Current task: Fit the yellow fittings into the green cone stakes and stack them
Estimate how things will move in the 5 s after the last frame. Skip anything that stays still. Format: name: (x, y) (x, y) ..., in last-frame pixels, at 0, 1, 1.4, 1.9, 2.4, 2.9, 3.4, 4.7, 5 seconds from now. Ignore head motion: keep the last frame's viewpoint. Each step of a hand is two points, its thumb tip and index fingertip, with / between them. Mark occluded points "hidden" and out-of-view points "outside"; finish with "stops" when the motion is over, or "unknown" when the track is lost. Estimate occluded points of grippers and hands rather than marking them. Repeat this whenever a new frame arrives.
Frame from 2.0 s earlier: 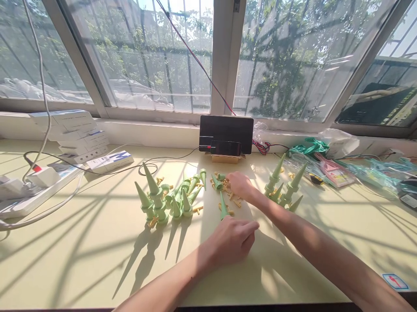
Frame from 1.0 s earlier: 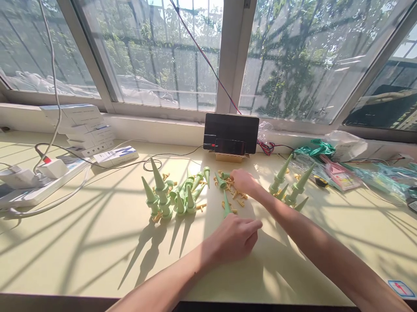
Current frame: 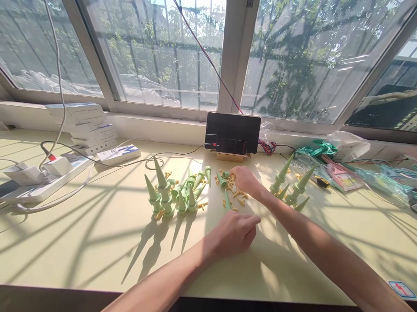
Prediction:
small yellow fitting: (233, 178) (240, 193) (240, 194) (240, 195) (240, 196) stops
left hand: (249, 226)/(249, 235) (240, 197)/(242, 198) (240, 195)/(241, 202) (237, 193)/(238, 202) (236, 193)/(237, 201) (234, 190)/(233, 199) (234, 188)/(232, 198) (230, 199)/(230, 198) (231, 200)/(231, 198)
right hand: (239, 180)/(232, 180) (243, 193)/(243, 203) (243, 193)/(246, 207) (244, 191)/(247, 209) (242, 192)/(242, 205) (243, 191)/(244, 201) (248, 187)/(247, 194) (242, 192)/(242, 195) (242, 192)/(242, 196)

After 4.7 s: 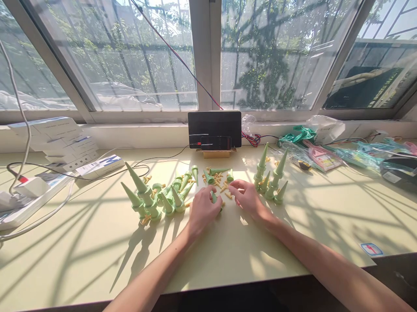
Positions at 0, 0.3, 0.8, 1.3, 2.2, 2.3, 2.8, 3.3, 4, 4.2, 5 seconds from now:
green cone stake: (214, 199) (214, 199) (214, 196) (214, 190) (213, 189) (213, 188) (213, 186) (216, 185) stops
left hand: (218, 196)/(218, 195) (219, 196)/(219, 195) (216, 195)/(218, 192) (217, 187)/(218, 182) (217, 186)/(218, 180) (217, 186)/(217, 179) (219, 187)/(214, 175) (224, 188)/(218, 178) (226, 191)/(220, 178) (227, 191)/(223, 180) (226, 192)/(223, 181)

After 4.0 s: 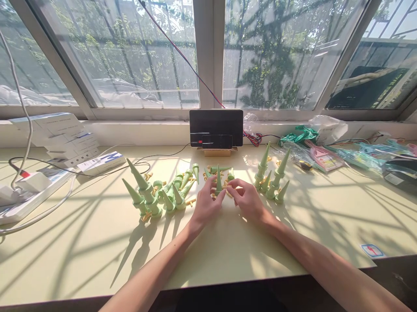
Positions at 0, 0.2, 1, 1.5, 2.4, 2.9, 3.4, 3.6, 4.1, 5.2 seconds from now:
right hand: (228, 187)/(228, 189) (228, 187)/(228, 191) (228, 185)/(231, 195) (228, 184)/(233, 199) (227, 189)/(228, 191) (228, 186)/(231, 196) (228, 186)/(228, 194) (228, 187)/(227, 193) (228, 186)/(230, 195) (227, 188)/(228, 192)

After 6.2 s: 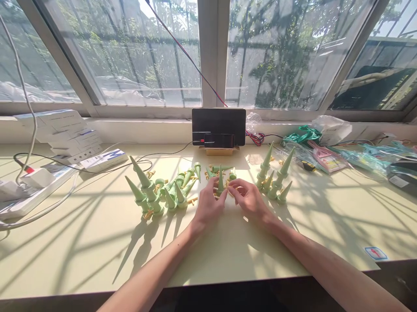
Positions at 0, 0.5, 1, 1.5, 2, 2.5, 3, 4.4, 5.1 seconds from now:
right hand: (230, 187)/(229, 188) (230, 187)/(230, 191) (231, 184)/(237, 199) (229, 188)/(230, 192) (231, 185)/(234, 196) (229, 188)/(230, 192) (230, 185)/(236, 198) (231, 185)/(237, 199) (230, 187)/(232, 194)

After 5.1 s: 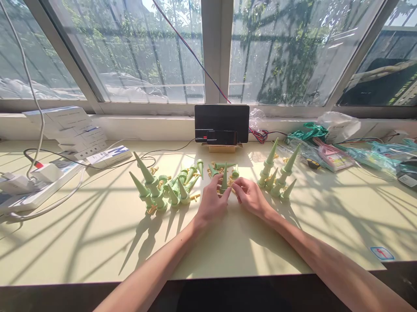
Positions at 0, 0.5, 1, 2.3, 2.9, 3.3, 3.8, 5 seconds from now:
left hand: (232, 187)/(228, 176) (233, 188)/(231, 177) (234, 186)/(229, 178) (236, 183)/(235, 190) stops
right hand: (233, 184)/(234, 191) (234, 181)/(239, 195) (234, 181)/(240, 195) (235, 180)/(241, 198) stops

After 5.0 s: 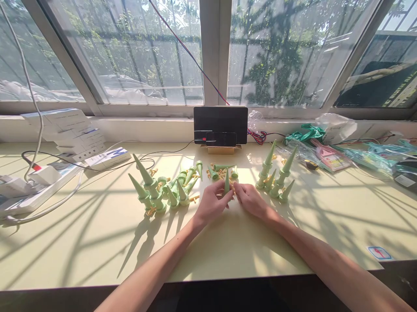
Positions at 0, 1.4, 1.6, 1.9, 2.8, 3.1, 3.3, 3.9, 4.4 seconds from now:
left hand: (237, 191)/(236, 191) (235, 192)/(235, 192) (235, 192)/(234, 195) (237, 190)/(235, 191) (236, 189)/(235, 191) (235, 188)/(236, 191) (236, 189)/(236, 190) (236, 189)/(235, 190) (235, 187)/(234, 181)

